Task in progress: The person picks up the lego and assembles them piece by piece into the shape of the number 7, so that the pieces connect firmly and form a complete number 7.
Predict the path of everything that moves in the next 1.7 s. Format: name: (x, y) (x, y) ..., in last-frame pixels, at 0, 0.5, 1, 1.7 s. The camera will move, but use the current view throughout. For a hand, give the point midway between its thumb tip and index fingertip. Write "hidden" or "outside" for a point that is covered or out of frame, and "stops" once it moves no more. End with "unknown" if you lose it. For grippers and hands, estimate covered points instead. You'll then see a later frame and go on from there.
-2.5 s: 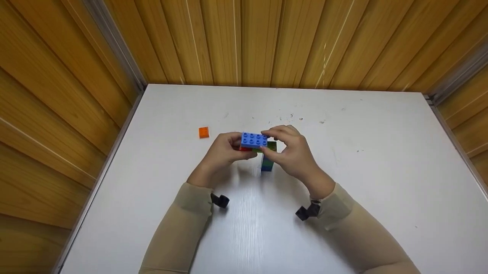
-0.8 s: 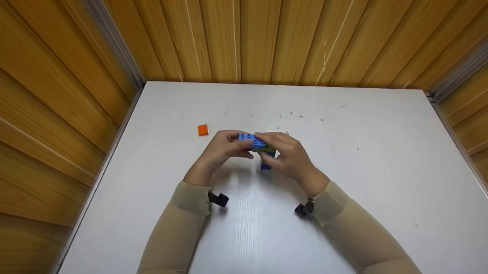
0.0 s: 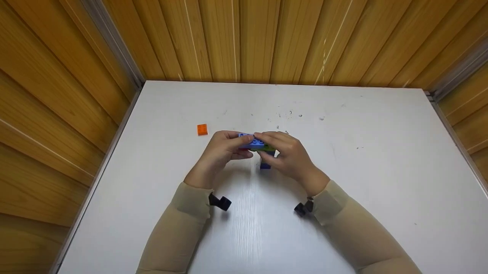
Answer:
right hand: (262, 146) (263, 145) (276, 148) (275, 147)

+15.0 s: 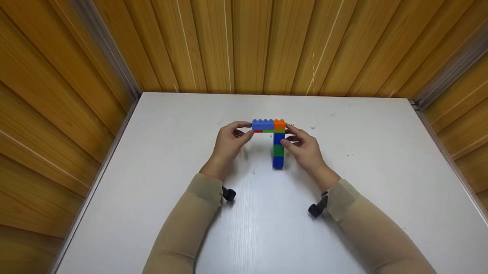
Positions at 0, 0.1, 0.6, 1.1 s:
blue and green brick tower with lime plate: (278, 148) (279, 147) (281, 141) (284, 139)
red lego plate: (258, 132) (258, 129) (261, 124) (264, 123)

